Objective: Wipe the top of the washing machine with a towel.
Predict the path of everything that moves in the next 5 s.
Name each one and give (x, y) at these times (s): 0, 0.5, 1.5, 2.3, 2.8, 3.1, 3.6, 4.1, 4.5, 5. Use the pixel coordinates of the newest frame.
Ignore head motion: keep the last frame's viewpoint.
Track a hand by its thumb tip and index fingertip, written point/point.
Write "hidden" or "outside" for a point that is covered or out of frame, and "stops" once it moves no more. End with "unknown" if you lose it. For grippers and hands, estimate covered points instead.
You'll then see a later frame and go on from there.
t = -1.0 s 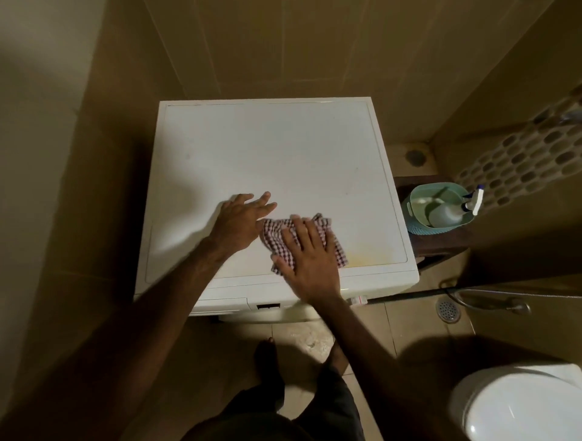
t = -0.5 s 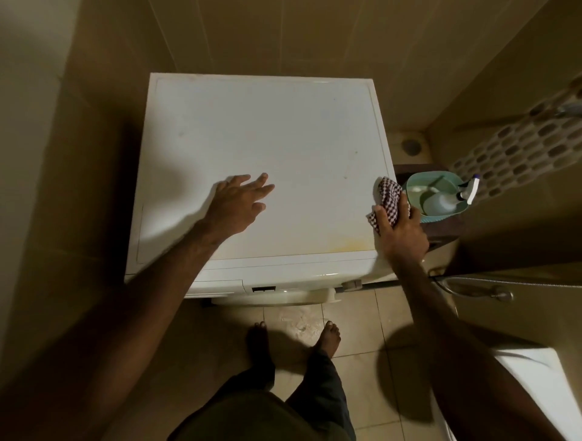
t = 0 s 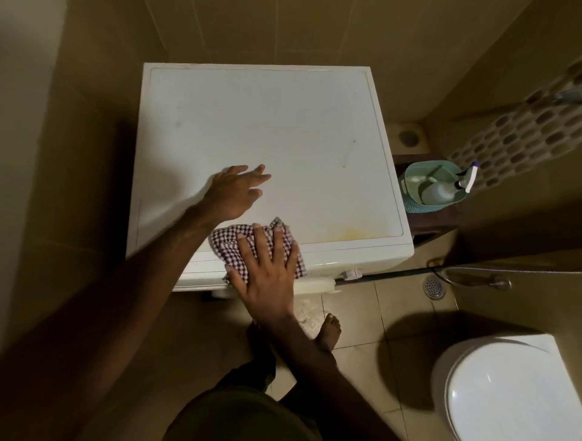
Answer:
checkered towel: (257, 248) (377, 236) (189, 250) (145, 243) (149, 251) (194, 257) (181, 253) (194, 252) (217, 247) (366, 235)
left hand: (260, 190)/(268, 172) (192, 219)/(199, 203) (101, 246)/(101, 228) (108, 267)/(113, 257) (100, 269)/(107, 266) (143, 264)/(144, 245) (146, 266)/(134, 239) (143, 264)/(130, 235) (220, 268)/(218, 236) (348, 256)/(344, 223)
right hand: (232, 270)/(248, 235) (350, 237)/(376, 222) (180, 286)/(170, 251) (120, 294)/(118, 263) (154, 292)/(115, 276) (192, 293)/(162, 273) (168, 292)/(155, 257) (174, 286)/(166, 254) (203, 285)/(207, 247) (339, 260)/(347, 227)

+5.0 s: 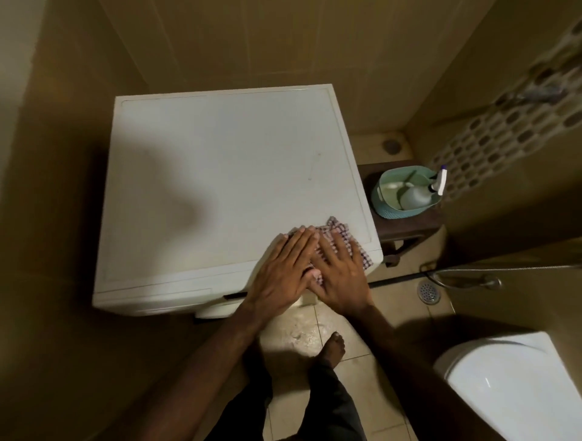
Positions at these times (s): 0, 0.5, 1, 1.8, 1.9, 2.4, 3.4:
checkered towel: (332, 245) (324, 188) (369, 238) (406, 171) (413, 160) (414, 181) (409, 182)
left hand: (314, 266)/(309, 234) (257, 219)/(249, 200) (315, 211)/(297, 195) (410, 167)/(394, 168) (426, 163)/(410, 164) (417, 178)/(403, 181) (398, 183)/(398, 179)
right hand: (309, 271)/(314, 238) (297, 196)/(311, 174) (353, 244)/(373, 226) (399, 175)/(405, 163) (402, 177)/(413, 160) (428, 187)/(429, 177) (416, 193)/(409, 191)

